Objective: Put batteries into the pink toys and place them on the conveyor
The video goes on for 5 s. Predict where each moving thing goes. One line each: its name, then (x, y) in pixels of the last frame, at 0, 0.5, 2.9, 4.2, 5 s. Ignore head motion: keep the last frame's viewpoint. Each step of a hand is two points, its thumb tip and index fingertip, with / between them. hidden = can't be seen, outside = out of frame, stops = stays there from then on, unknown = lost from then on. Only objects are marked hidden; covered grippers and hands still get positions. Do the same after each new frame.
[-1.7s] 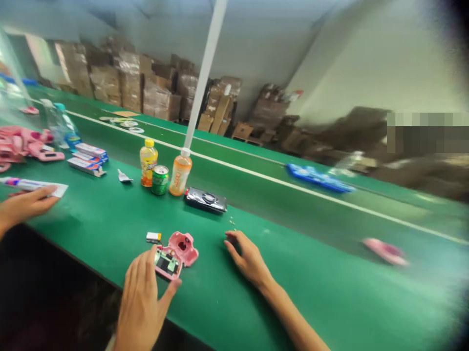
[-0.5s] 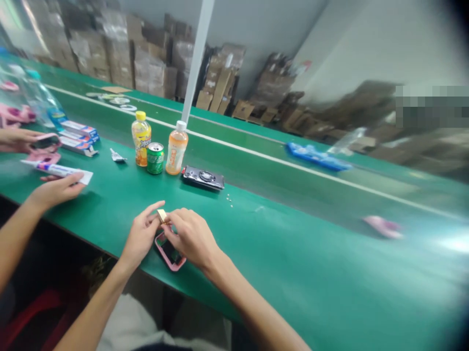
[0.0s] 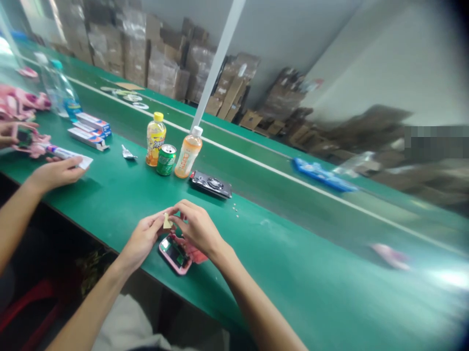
small battery: (167, 220) (167, 219) hidden (183, 249) (177, 264)
left hand: (169, 213)/(176, 209) (174, 222)/(174, 209) unknown
right hand: (170, 218)/(169, 217) (169, 217)/(171, 219) outside (187, 255)/(181, 246) (184, 265)/(175, 262)

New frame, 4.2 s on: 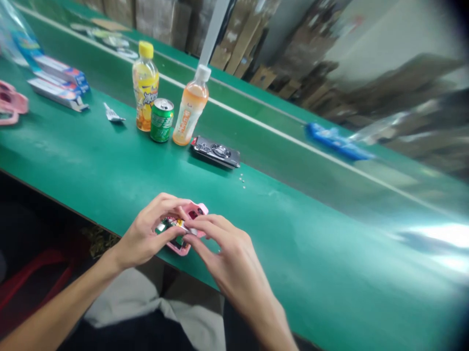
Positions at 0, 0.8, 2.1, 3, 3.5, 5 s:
pink toy camera: (182, 228) (187, 228) (186, 225) (185, 231) (172, 229) (186, 186)
small battery: (183, 225) (177, 235) (182, 235) (180, 239) (167, 237) hidden
left hand: (181, 227)/(191, 203) (164, 227)/(174, 223) (164, 239)/(177, 232) (169, 247)/(176, 239) (152, 227)/(164, 206) (166, 179)/(174, 171)
right hand: (187, 234)/(180, 223) (184, 243)/(173, 240) (188, 248)/(184, 239) (187, 212)/(191, 211) (193, 228)/(184, 215) (201, 193)/(187, 188)

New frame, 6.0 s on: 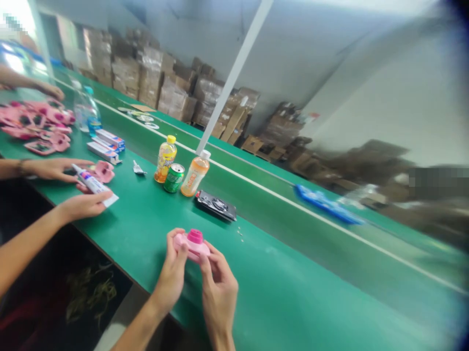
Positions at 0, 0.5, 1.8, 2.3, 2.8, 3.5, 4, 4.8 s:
pink toy camera: (192, 246) (192, 254) (296, 233) (342, 266) stops
pink toy camera: (97, 175) (97, 175) (97, 175) (127, 190) (199, 265) (194, 268) stops
small battery: hidden hidden (122, 173) (122, 173) (122, 173) (177, 241) (176, 237) (173, 234)
left hand: (183, 241)/(182, 232) (185, 248)/(185, 242) (172, 230)/(169, 229) (130, 202)/(120, 184) (186, 268)/(175, 243) (180, 246)/(181, 240) (180, 242)/(177, 235) (181, 234)/(177, 232)
right hand: (201, 254)/(197, 254) (204, 258)/(201, 256) (317, 227)/(323, 235) unknown

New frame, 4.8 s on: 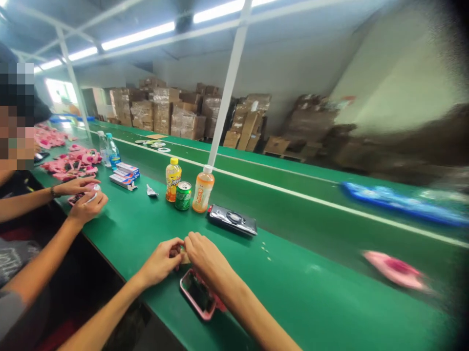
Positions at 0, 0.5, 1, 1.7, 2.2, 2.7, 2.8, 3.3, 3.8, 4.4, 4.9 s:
pink toy camera: (201, 294) (201, 294) (201, 294) (201, 294) (201, 294) (201, 294) (201, 294) (201, 294) (197, 280) (197, 284) (198, 284)
small battery: (182, 254) (183, 253) (182, 249) (182, 241) (182, 253) (182, 267) (189, 275) (194, 278) (193, 285) (190, 294) (191, 289)
left hand: (190, 255)/(188, 252) (191, 255)/(188, 255) (191, 253)/(188, 251) (185, 239)/(183, 235) unknown

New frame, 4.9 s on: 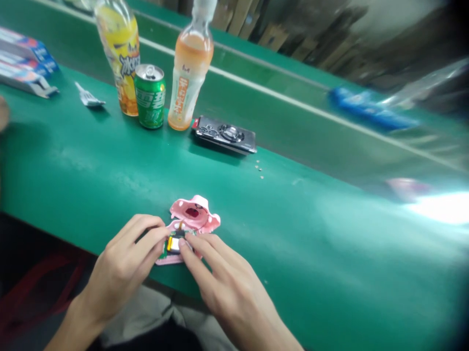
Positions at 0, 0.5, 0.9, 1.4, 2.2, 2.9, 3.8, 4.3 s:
pink toy camera: (185, 230) (186, 230) (187, 228) (185, 229) (161, 234) (176, 192) (185, 188) (190, 199)
small battery: (175, 244) (185, 243) (182, 242) (186, 244) hidden hidden hidden hidden
left hand: (160, 236)/(171, 235) (165, 259)/(179, 241) (163, 255)/(180, 241) (163, 259)/(179, 249) (102, 236)/(121, 195) (125, 196)/(153, 178) (160, 188)/(166, 175) (165, 200)/(168, 188)
right hand: (198, 254)/(180, 247) (193, 255)/(179, 239) (200, 248)/(188, 232) (201, 183)/(207, 210) (167, 243)/(126, 230) (175, 228)/(164, 211) (197, 211)/(184, 203) (208, 218)/(194, 204)

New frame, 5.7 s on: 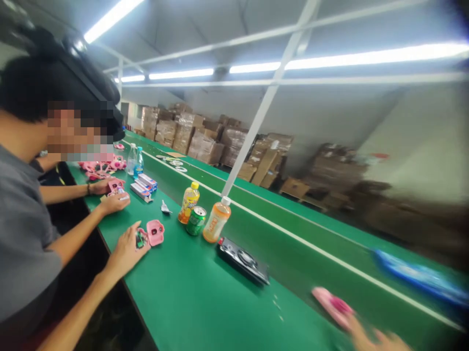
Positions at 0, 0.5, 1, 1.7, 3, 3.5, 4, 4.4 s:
pink toy camera: (149, 235) (167, 265) (195, 311) (195, 311) (195, 311) (195, 311) (195, 311) (192, 317)
small battery: hidden hidden (172, 274) (178, 282) (173, 270) (172, 270) (187, 302) (192, 319)

